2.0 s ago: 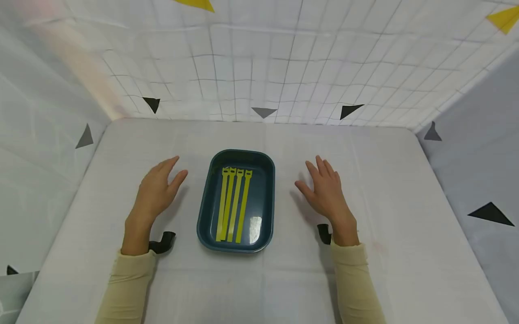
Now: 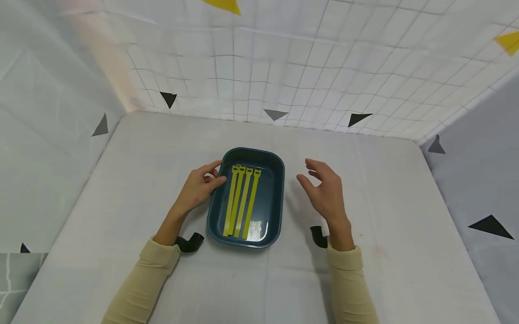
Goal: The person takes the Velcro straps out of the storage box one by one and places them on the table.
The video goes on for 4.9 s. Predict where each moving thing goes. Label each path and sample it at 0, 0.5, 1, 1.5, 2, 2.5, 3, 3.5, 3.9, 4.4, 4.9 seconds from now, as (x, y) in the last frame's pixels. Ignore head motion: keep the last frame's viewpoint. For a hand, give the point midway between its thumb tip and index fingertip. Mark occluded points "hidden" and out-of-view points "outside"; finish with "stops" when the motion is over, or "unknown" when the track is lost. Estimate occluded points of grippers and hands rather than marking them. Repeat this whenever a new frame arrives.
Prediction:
right hand: (308, 168) (300, 168) (287, 165) (276, 156) (269, 159) (260, 155) (255, 158) (253, 163) (258, 166) (257, 169) (258, 170)

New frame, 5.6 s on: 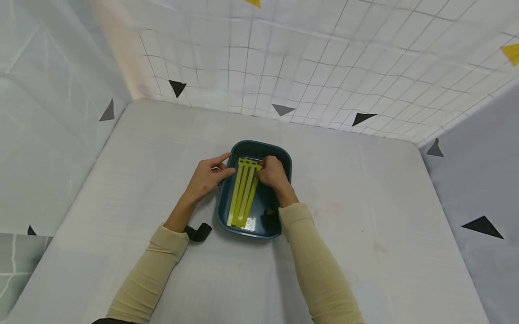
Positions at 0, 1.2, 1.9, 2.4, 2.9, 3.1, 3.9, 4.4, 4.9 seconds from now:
yellow Velcro strap: (251, 194) (251, 189) (253, 186) (257, 184) (262, 187) (265, 186) (275, 185) (279, 187) (283, 189)
right hand: (262, 171) (263, 162) (265, 154) (268, 151) (273, 152) (277, 151) (289, 150) (292, 151) (295, 154)

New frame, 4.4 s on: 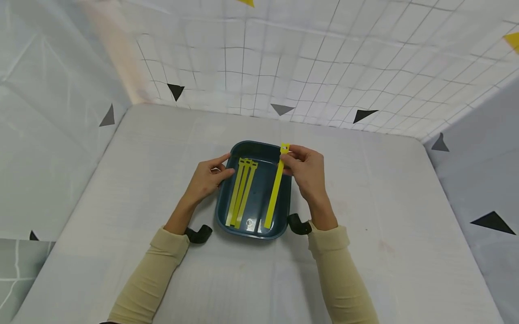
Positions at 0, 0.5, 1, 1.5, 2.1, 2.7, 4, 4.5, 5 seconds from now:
yellow Velcro strap: (277, 186) (281, 189) (287, 191) (293, 194) (300, 197) (303, 202) (308, 208) stops
right hand: (290, 150) (293, 153) (299, 156) (304, 159) (309, 163) (313, 171) (316, 180) (319, 178) (323, 172)

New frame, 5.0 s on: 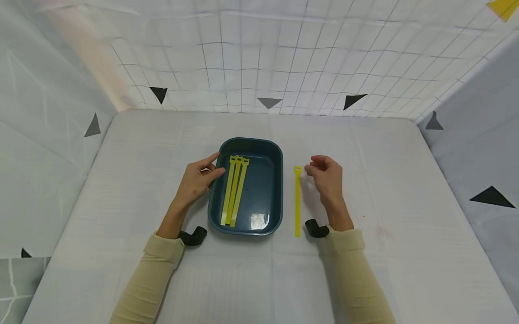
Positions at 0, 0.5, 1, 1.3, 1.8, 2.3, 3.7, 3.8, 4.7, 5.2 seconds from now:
right hand: (313, 163) (310, 155) (301, 150) (298, 149) (296, 148) (295, 149) (268, 144) (266, 144) (255, 152) (252, 153)

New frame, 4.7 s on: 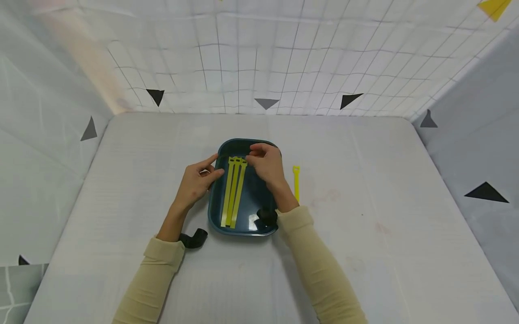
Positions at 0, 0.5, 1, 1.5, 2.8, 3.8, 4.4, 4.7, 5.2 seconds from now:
yellow Velcro strap: (238, 194) (238, 194) (238, 194) (238, 194) (242, 195) (242, 192) (241, 186) (243, 183) (242, 182)
right hand: (253, 153) (250, 154) (248, 159) (248, 161) (248, 165) (251, 158) (250, 157) (250, 156) (248, 153)

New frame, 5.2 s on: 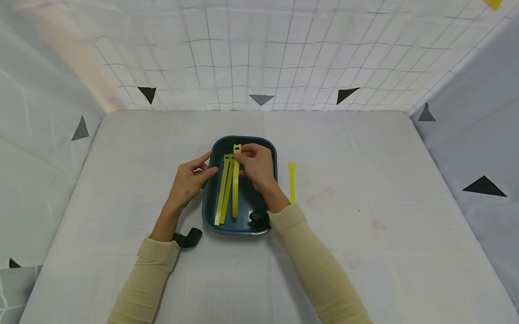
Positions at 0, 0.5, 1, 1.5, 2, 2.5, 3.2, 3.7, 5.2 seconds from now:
yellow Velcro strap: (236, 181) (237, 178) (242, 177) (249, 176) (262, 175) (271, 176) (283, 182) (293, 190) (310, 197)
right hand: (242, 152) (242, 148) (247, 145) (254, 144) (266, 143) (274, 143) (287, 149) (295, 160) (309, 168)

